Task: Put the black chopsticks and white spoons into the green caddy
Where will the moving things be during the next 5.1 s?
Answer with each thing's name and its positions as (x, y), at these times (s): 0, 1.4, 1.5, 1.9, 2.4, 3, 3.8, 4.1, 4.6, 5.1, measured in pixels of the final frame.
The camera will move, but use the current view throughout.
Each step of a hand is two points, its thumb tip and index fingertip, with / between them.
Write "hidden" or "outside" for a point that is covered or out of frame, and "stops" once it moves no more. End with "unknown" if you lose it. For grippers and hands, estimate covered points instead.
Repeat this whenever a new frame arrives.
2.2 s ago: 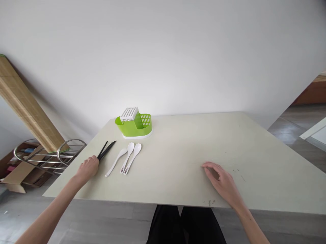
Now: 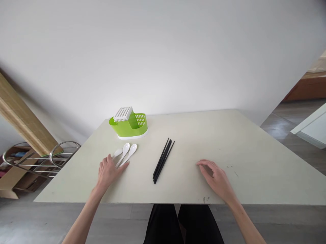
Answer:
green utensil caddy: (129, 125) (129, 125) (129, 125) (129, 125) (141, 121) (180, 122) stops
white soup spoon: (116, 155) (189, 150) (189, 150) (182, 159) stops
two white soup spoons: (127, 154) (194, 151) (195, 152) (192, 159) stops
left hand: (127, 162)/(111, 154) (185, 160)/(188, 147) (187, 162)/(188, 148) (155, 119)/(148, 112) (140, 109)/(138, 106) (190, 113)/(184, 109) (151, 158)/(148, 149) (157, 169)/(151, 154) (154, 168)/(151, 155) (152, 166)/(151, 155)

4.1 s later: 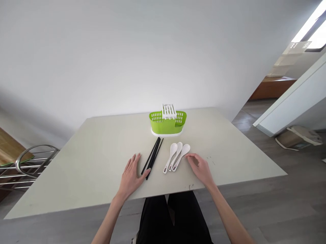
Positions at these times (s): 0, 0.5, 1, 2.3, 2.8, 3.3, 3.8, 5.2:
pair of black chopsticks: (151, 155) (149, 155) (148, 155) (139, 155) (139, 154) (138, 155) (139, 155) (172, 163)
left hand: (148, 168)/(142, 154) (146, 167)/(141, 155) (143, 166)/(142, 155) (130, 162)/(128, 163) (130, 163)/(128, 164) (130, 165)/(129, 165) (130, 165)/(129, 167) (154, 177)/(159, 182)
right hand: (189, 156)/(186, 157) (189, 157)/(186, 157) (189, 157)/(186, 157) (189, 156)/(186, 157) (189, 156)/(186, 157) (190, 157)/(186, 157) (190, 157)/(186, 157) (170, 159)/(166, 166)

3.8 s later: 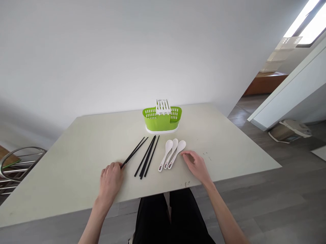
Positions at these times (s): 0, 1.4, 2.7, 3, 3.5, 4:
pair of black chopsticks: (132, 155) (166, 163) (164, 164) (163, 165) (163, 166) (169, 167)
left hand: (122, 166)/(121, 168) (146, 178)/(152, 182) (151, 187)/(149, 202) (151, 188)/(154, 198) (150, 189)/(150, 205) (154, 186)/(152, 202)
right hand: (184, 154)/(181, 155) (163, 157)/(159, 165) (161, 159)/(160, 170) (161, 159)/(160, 170) (162, 158)/(161, 169) (175, 156)/(172, 164)

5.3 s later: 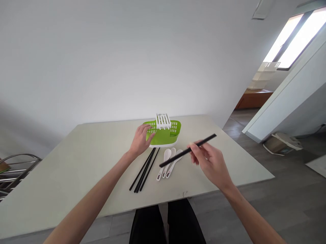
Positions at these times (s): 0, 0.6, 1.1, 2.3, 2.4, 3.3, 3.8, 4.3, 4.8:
pair of black chopsticks: (187, 150) (151, 113) (150, 120) (153, 122) stops
pair of black chopsticks: (149, 169) (149, 169) (149, 169) (149, 169) (149, 169) (140, 174) (140, 172) (146, 170) (146, 170)
left hand: (153, 133)/(154, 129) (115, 156)/(113, 152) (115, 157)/(114, 153) (115, 157)/(115, 152) (115, 157)/(114, 152) (116, 157)/(115, 152) (116, 158)/(116, 153) (116, 158)/(116, 153) (134, 164)/(135, 175)
right hand: (192, 145)/(189, 152) (149, 106)/(154, 112) (149, 115)/(152, 118) (136, 132)/(134, 134) (139, 147)/(138, 148) (146, 171)/(143, 168) (145, 173)/(145, 170) (143, 172)/(144, 168) (147, 169)/(149, 166)

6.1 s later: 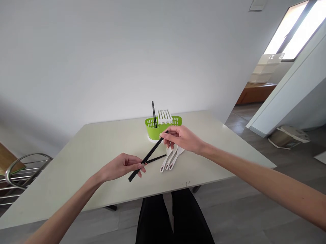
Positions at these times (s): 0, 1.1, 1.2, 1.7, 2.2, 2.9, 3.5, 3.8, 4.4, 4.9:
pair of black chopsticks: (150, 153) (151, 147) (151, 147) (149, 142) (150, 109) (153, 119) (155, 115) stops
pair of black chopsticks: (154, 159) (154, 159) (154, 159) (154, 159) (154, 159) (154, 159) (154, 159) (154, 159) (141, 154) (154, 139)
left hand: (144, 165)/(145, 172) (143, 164)/(149, 165) (143, 164)/(148, 166) (140, 158)/(144, 158) (105, 152)/(107, 155) (106, 153)/(108, 157) (108, 154)/(109, 158) (136, 159)/(135, 157) (135, 158)/(141, 157) (156, 138)/(155, 139)
right hand: (160, 134)/(162, 140) (159, 129)/(160, 134) (158, 128)/(160, 134) (155, 122)/(161, 129) (143, 96)/(153, 99) (145, 109)/(147, 111) (153, 127)/(153, 130) (187, 162)/(191, 166) (192, 183)/(192, 187) (164, 163)/(161, 161)

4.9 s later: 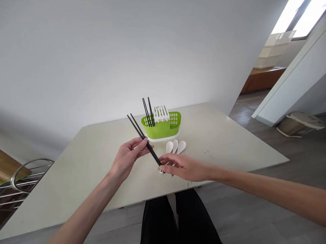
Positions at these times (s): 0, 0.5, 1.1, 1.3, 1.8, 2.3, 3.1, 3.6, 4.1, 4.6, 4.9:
pair of black chopsticks: (146, 142) (150, 146) (148, 137) (124, 111) (139, 109) (143, 112) stops
white soup spoon: (169, 150) (169, 150) (169, 150) (169, 150) (169, 150) (169, 150) (169, 150) (165, 155) (154, 158) (126, 105) (134, 113)
left hand: (149, 140)/(149, 141) (147, 142)/(150, 141) (142, 130)/(143, 132) (122, 106)/(122, 109) (140, 106)/(137, 106) (145, 112)/(142, 112) (141, 122)/(139, 123) (173, 148)/(167, 146) (164, 146)/(157, 152) (120, 95)/(118, 95) (127, 103)/(124, 103)
right hand: (160, 169)/(157, 164) (161, 164)/(160, 172) (169, 162)/(167, 164) (189, 154)/(186, 152) (209, 141)/(208, 141) (210, 141)/(207, 142) stops

